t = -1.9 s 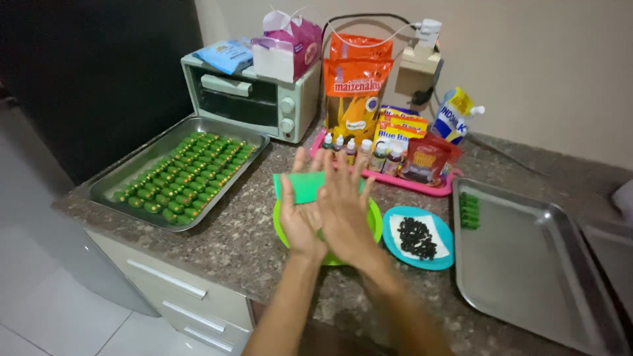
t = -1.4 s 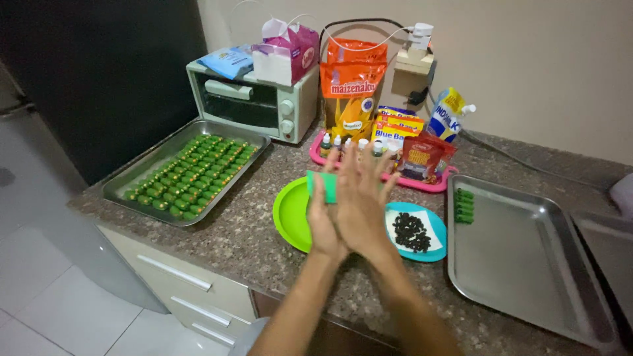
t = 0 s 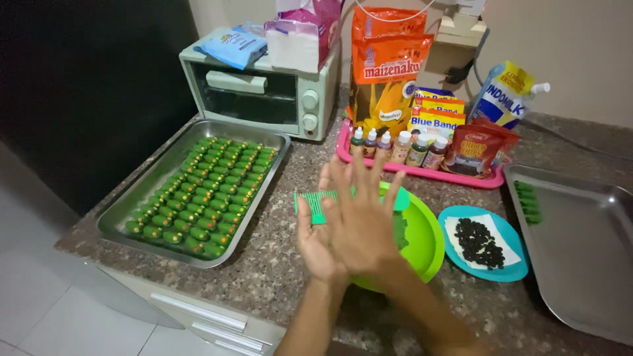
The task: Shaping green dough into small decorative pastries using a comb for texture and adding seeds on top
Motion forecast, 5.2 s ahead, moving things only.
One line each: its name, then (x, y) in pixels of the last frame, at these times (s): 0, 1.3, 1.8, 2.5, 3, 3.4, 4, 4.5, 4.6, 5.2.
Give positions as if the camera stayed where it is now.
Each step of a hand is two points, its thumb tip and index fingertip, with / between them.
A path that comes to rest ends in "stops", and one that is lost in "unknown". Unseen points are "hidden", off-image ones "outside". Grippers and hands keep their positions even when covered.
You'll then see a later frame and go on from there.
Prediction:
green plastic comb: (341, 206) (368, 216) (386, 228) (393, 238) (392, 233) (385, 228) (383, 226) (387, 222) stops
small green dough piece: hidden (358, 224) hidden hidden (383, 218) (375, 210) (372, 212) (365, 207) stops
left hand: (304, 195)/(333, 165) (324, 203)/(355, 178) (355, 210)/(397, 186) (374, 212)/(406, 193) (366, 207)/(395, 190) (353, 203)/(382, 185) (353, 203)/(380, 185) (350, 201)/(373, 182) stops
right hand: (328, 195)/(335, 153) (353, 212)/(349, 193) (386, 169)/(372, 148) (394, 167)/(375, 151) (408, 162)/(386, 149) (370, 221)/(373, 200) (394, 216)/(393, 196) (481, 216)/(475, 214) (491, 223)/(486, 221) (510, 248)/(499, 245)

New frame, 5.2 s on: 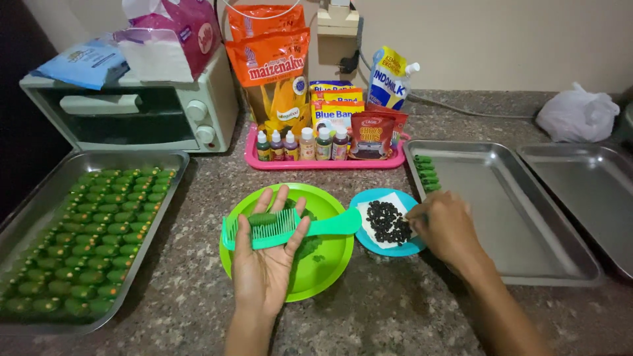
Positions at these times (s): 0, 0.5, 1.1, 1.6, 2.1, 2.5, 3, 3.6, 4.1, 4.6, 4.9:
green plastic comb: (291, 227) (290, 227) (294, 230) (293, 237) (295, 238) (298, 237) (297, 231) (299, 232) (311, 238) (304, 239) (297, 239)
small green dough piece: (262, 219) (262, 218) (269, 219) (279, 222) (281, 223) (281, 223) (272, 221) (274, 221) (290, 224) (295, 225) (289, 226)
left hand: (242, 216)/(270, 192) (239, 216)/(270, 191) (247, 216)/(277, 192) (262, 218)/(290, 194) (268, 221)/(298, 200) (266, 221)/(295, 204) (250, 218)/(279, 193) (252, 218)/(281, 193) (268, 219)/(299, 195) (281, 223)/(304, 209) (275, 223)/(305, 199)
right hand: (418, 222)/(409, 221) (416, 221)/(406, 222) (409, 209)/(411, 216) (286, 228)/(286, 225) (276, 232)/(278, 233) (285, 226)/(281, 216) (417, 216)/(409, 214) (414, 223)/(410, 228) (334, 211)/(334, 204) (291, 217)/(289, 218) (290, 226)/(283, 220)

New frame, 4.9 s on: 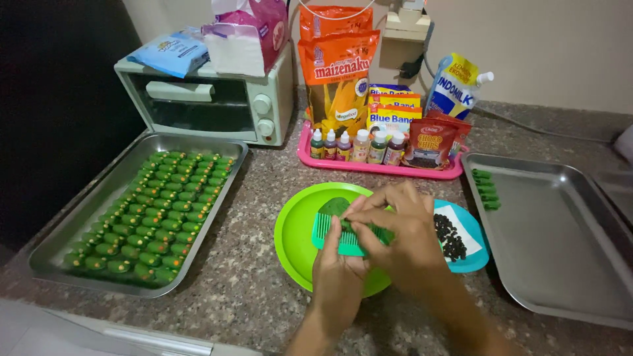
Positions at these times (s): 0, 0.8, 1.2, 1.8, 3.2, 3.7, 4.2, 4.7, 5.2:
green plastic comb: (354, 238) (353, 236) (354, 238) (353, 235) (350, 223) (348, 223) (336, 219) (313, 213) (305, 211)
small green dough piece: (349, 224) (346, 221) (349, 224) (347, 221) (491, 210) (490, 211) (496, 214) stops
left hand: (335, 220)/(363, 200) (324, 215)/(355, 194) (328, 217)/(357, 195) (324, 216)/(358, 192) (304, 206)/(333, 184) (302, 206)/(331, 184) (287, 205)/(318, 181) (263, 208)/(288, 178) (252, 208)/(278, 179)
right hand: (351, 225)/(346, 218) (356, 236)/(356, 213) (355, 234)/(355, 220) (351, 231)/(351, 215) (494, 214)/(497, 206) (493, 216)/(499, 211) (510, 198)/(504, 195) (391, 234)/(382, 218) (338, 257)/(340, 214)

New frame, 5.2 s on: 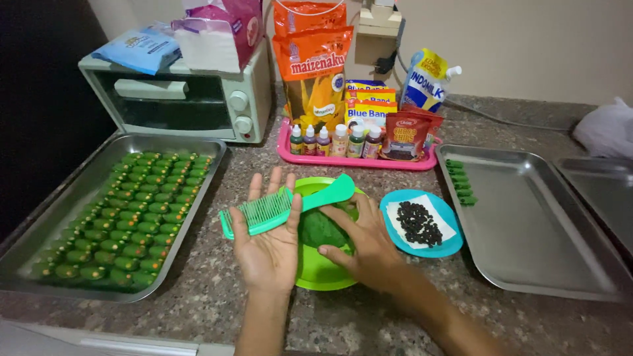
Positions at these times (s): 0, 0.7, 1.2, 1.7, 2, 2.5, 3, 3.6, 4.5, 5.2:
small green dough piece: hidden hidden hidden hidden (346, 231) (284, 242) (267, 240) (265, 242) (272, 242) (284, 247)
right hand: (320, 250)/(320, 208) (323, 250)/(323, 218) (323, 252)/(332, 233) (331, 247)/(340, 238) (340, 240)/(346, 226) (287, 273)/(282, 240) (347, 224)/(331, 204) (348, 221)/(319, 210) (365, 212)/(341, 224) (307, 265)/(285, 252)

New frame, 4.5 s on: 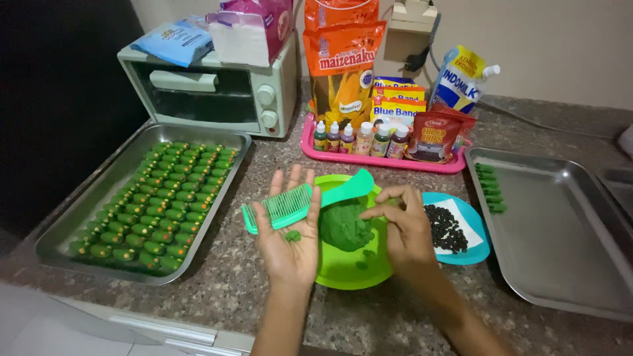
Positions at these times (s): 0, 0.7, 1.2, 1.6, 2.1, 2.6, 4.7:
green plastic comb: (307, 202) (317, 207) (316, 203) (308, 202) (309, 202) (323, 205) (325, 208)
small green dough piece: (293, 236) (305, 242) (300, 241) (295, 240) (296, 239) (310, 244) hidden
left hand: (253, 202)/(278, 172) (265, 204)/(291, 176) (263, 200)/(291, 168) (256, 201)/(282, 170) (257, 201)/(282, 170) (270, 202)/(299, 171) (268, 214)/(272, 170)
right hand: (388, 213)/(363, 223) (328, 262)/(307, 247) (388, 234)/(365, 217) (353, 236)/(338, 216) (350, 243)/(347, 239) (345, 245)/(330, 229) (247, 204)/(239, 150)

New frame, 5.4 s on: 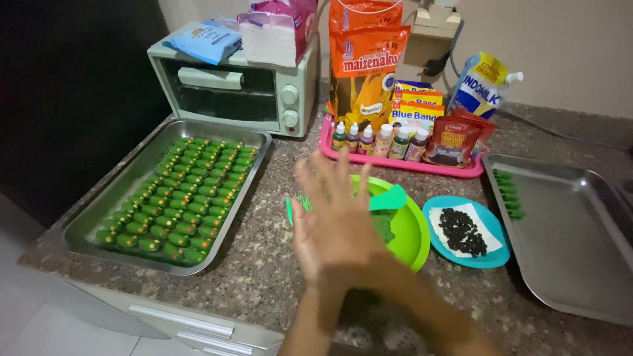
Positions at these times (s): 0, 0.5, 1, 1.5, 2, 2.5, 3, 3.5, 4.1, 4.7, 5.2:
green plastic comb: (346, 205) (327, 205) (326, 212) (325, 201) (342, 207) (326, 209) (353, 210) (354, 212) (353, 215) (359, 216) (332, 202)
small green dough piece: hidden (338, 235) (334, 245) hidden hidden hidden hidden hidden hidden (342, 208) (307, 199)
left hand: (295, 208)/(317, 169) (292, 200)/(323, 170) (292, 200)/(326, 176) (275, 199)/(297, 161) (289, 196)/(327, 158) (292, 204)/(319, 169) (303, 205)/(332, 174) (310, 208)/(340, 175) (312, 207)/(346, 172) (317, 202)/(343, 174) (280, 196)/(301, 170)
right hand: (315, 190)/(311, 147) (315, 173)/(310, 132) (310, 170)/(307, 131) (287, 229)/(284, 179) (312, 178)/(317, 134) (327, 166)/(335, 128) (334, 185)/(340, 144) (319, 178)/(322, 135) (321, 144)/(322, 110) (348, 123)/(355, 102) (393, 223)/(381, 194)

